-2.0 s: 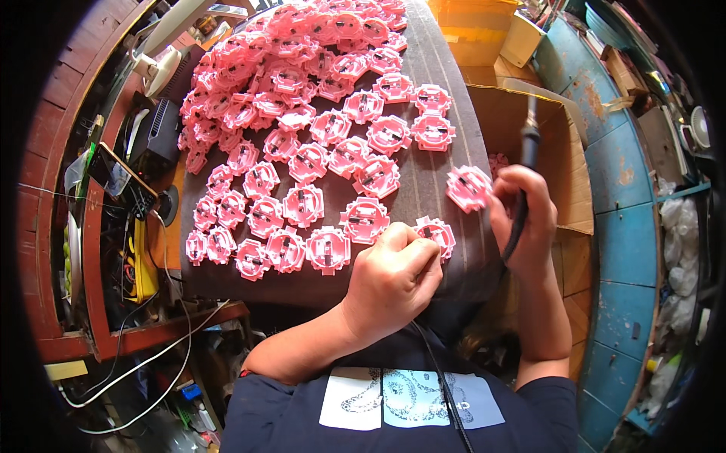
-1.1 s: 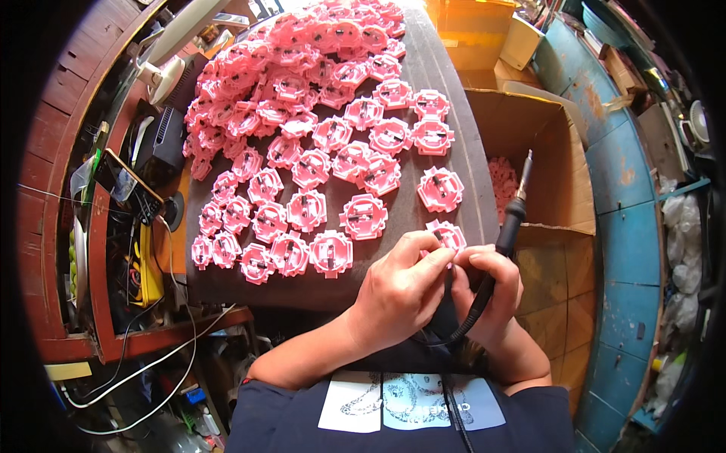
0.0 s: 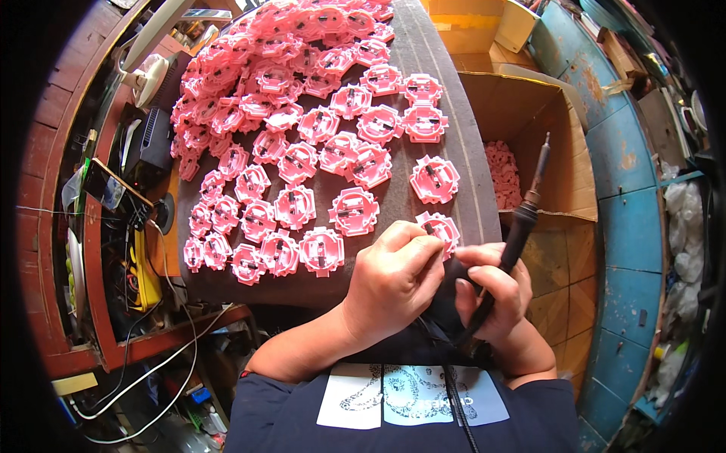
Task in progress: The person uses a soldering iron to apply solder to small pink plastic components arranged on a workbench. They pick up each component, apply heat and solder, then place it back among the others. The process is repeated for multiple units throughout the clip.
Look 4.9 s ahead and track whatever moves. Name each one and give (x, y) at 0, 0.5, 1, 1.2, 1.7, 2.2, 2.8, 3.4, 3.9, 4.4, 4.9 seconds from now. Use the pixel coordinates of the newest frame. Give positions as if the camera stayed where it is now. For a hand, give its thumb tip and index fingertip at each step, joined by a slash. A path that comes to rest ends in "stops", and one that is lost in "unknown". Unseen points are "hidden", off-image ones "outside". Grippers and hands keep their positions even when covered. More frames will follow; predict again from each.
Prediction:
soldering iron with black handle: (524, 217) (500, 300) (491, 302) (490, 301) (526, 212) (477, 82) (446, 65) (553, 165) (514, 197) (510, 189) (509, 218)
pink plastic component: (434, 179) (434, 179) (434, 179) (434, 179) (434, 179) (434, 179) (434, 179) (436, 140) (435, 131) stops
pink plastic component: (438, 232) (437, 234) (436, 233) (436, 233) (437, 233) (437, 231) (439, 233) (450, 183) (447, 174) stops
pink plastic component: (424, 122) (424, 122) (424, 122) (424, 122) (424, 122) (424, 122) (422, 121) (491, 226) (444, 230) (448, 226) (447, 225)
left hand: (439, 256)/(441, 245) (440, 253)/(436, 252) (440, 253)/(436, 252) (439, 254)/(435, 252) (437, 253)/(437, 249) (439, 252)/(441, 244) (440, 252)/(442, 243) (448, 201)/(449, 192) (425, 270)/(443, 239) (445, 263)/(455, 244) (445, 252)/(451, 239)
right hand: (457, 281)/(473, 271) (506, 341)/(515, 322) (493, 340)/(500, 323) (493, 341)/(500, 323) (502, 265)/(514, 242) (458, 140)/(463, 109) (412, 136)/(430, 87) (476, 251)/(524, 204) (451, 271)/(473, 251) (459, 255)/(479, 241) (455, 266)/(470, 265)

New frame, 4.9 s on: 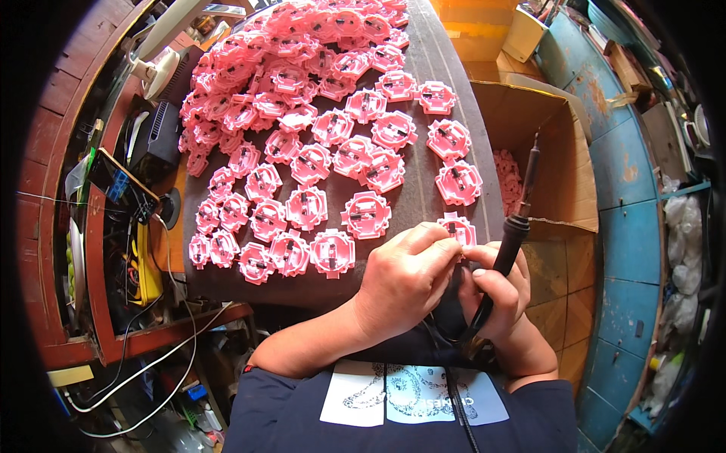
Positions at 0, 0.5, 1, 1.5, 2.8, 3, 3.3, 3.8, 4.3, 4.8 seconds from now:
soldering iron with black handle: (516, 226) (530, 234) (507, 302) (502, 304) (522, 204) (515, 198) (510, 198) (511, 197) (513, 192) (493, 207)
pink plastic component: (458, 182) (458, 182) (458, 182) (458, 182) (458, 182) (458, 182) (458, 182) (458, 182) (458, 182) (460, 162)
pink plastic component: (456, 231) (455, 234) (455, 235) (455, 233) (456, 234) (456, 234) (456, 234) (456, 233) (453, 229) (465, 209)
pink plastic component: (365, 214) (365, 214) (365, 214) (365, 214) (365, 214) (365, 214) (365, 214) (365, 214) (369, 208) (424, 230)
left hand: (453, 258)/(460, 245) (449, 257)/(458, 243) (448, 256)/(457, 243) (448, 258)/(457, 243) (452, 257)/(459, 242) (453, 258)/(461, 242) (454, 258)/(461, 240) (455, 257)/(461, 240) (395, 248)/(391, 222) (416, 269)/(432, 243)
right hand: (461, 272)/(478, 271) (488, 317)/(518, 268) (508, 336)/(521, 322) (507, 333)/(517, 321) (458, 268)/(490, 232) (456, 266)/(483, 230) (456, 265)/(481, 230) (456, 264)/(480, 230) (455, 253)/(481, 220) (448, 261)/(461, 243)

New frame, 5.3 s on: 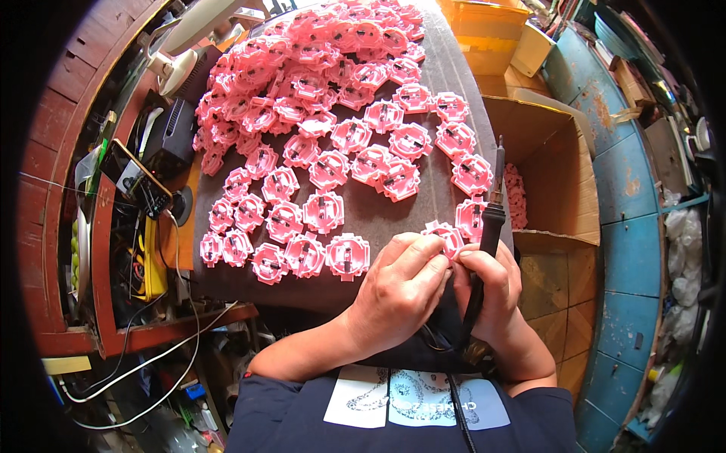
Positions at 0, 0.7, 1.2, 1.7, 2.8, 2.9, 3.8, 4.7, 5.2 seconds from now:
soldering iron with black handle: (493, 217) (494, 238) (508, 242) (489, 304) (504, 299) (507, 291) (487, 210) (461, 190) (496, 120)
pink plastic component: (347, 256) (347, 256) (347, 256) (347, 256) (347, 256) (347, 256) (347, 256) (349, 250) (406, 242)
right hand: (455, 265)/(464, 254) (448, 279)/(460, 275) (466, 307)/(485, 273) (490, 336)/(495, 323) (500, 333)/(508, 319) (500, 324)/(512, 311) (446, 276)/(466, 246) (430, 260)/(437, 223) (469, 181)/(475, 146)

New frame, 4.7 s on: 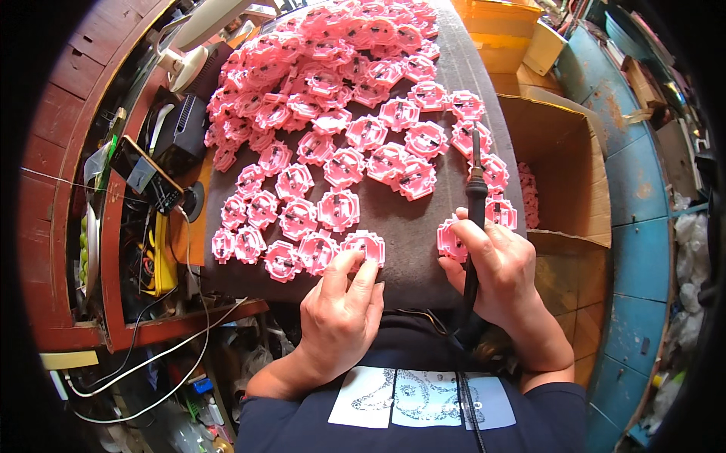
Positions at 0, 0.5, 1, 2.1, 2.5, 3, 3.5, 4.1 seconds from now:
soldering iron with black handle: (476, 190) (511, 119) (563, 134) (481, 190) (473, 196) (484, 220) (473, 207) (483, 287)
pink plastic component: (468, 138) (468, 138) (517, 150) hidden hidden hidden hidden hidden
pink plastic component: (363, 249) (420, 241) (427, 232) (445, 237) (439, 228) (437, 227) stops
left hand: (374, 287)/(376, 261) (424, 273)/(435, 253) (426, 268)/(442, 247) (440, 263)/(449, 247) (436, 263)/(448, 240) (439, 252)/(445, 237) (430, 251)/(440, 234) (430, 252)/(436, 242)
right hand: (444, 260)/(452, 223) (483, 181)/(491, 145) (534, 168)/(542, 140) (465, 254)/(461, 228) (455, 256)/(453, 239) (449, 270)/(455, 257) (445, 264)/(448, 241) (485, 318)/(491, 301)

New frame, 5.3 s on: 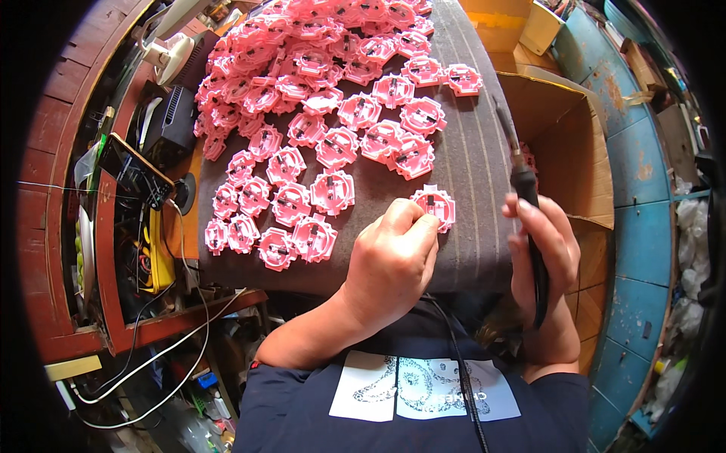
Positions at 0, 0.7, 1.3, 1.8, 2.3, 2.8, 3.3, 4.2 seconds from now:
soldering iron with black handle: (523, 181) (427, 93) (460, 101) (551, 200) (510, 194) (509, 215) (525, 230) (501, 290)
pink plastic component: (432, 208) (432, 208) (434, 208) (490, 164) stops
pink plastic component: (412, 155) (415, 157) (430, 159) (498, 221) (455, 219) stops
left hand: (431, 233)/(436, 224) (429, 234)/(435, 226) (432, 232)/(437, 223) (484, 184)/(492, 171) (447, 255)/(463, 234) (453, 243)/(457, 230) stops
right hand: (503, 231)/(515, 200) (444, 152)/(419, 128) (465, 168)/(443, 140) (509, 250)/(518, 236) (466, 249)/(476, 234) (462, 260)/(471, 254) (508, 322)/(536, 252) (506, 320)/(509, 305)

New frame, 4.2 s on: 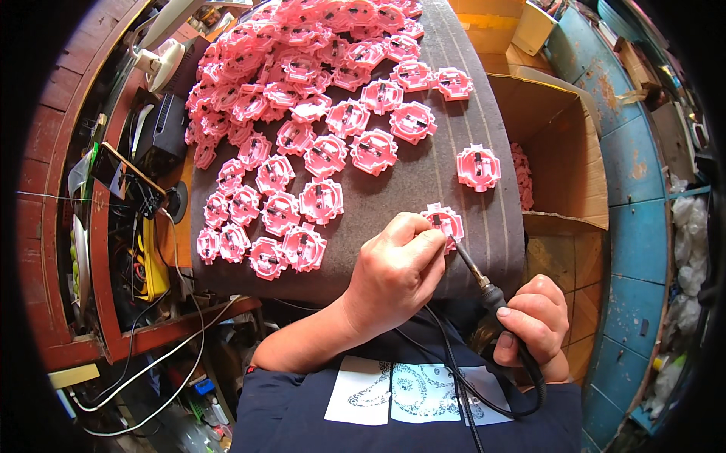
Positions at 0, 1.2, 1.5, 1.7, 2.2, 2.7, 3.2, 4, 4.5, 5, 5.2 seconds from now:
soldering iron with black handle: (492, 297) (478, 191) (479, 192) (476, 190) (531, 134) (478, 187) (469, 190) (466, 211) (501, 240) (484, 288) (481, 288)
pink plastic component: (478, 168) (478, 168) (478, 168) (478, 168) (503, 124) (495, 153) stops
pink plastic component: (442, 225) (441, 225) (442, 226) (441, 226) (492, 156) hidden hidden hidden hidden hidden hidden
pink plastic component: (373, 151) (373, 151) (373, 151) (373, 151) (390, 161) (433, 211) (434, 216) stops
left hand: (439, 251)/(444, 241) (442, 249)/(449, 234) (442, 250)/(449, 236) (442, 248)/(447, 234) (397, 193)/(401, 178) (437, 244)/(448, 220) (434, 249)/(447, 222) (436, 239)/(439, 229) stops
right hand: (498, 326)/(500, 311) (445, 257)/(463, 222) (452, 252)/(465, 221) (449, 253)/(461, 220) (494, 181)/(511, 143) (453, 242)/(458, 218) (450, 248)/(451, 223) (443, 261)/(445, 243) (479, 326)/(501, 254) (487, 320)/(484, 299) (485, 320)/(482, 299)

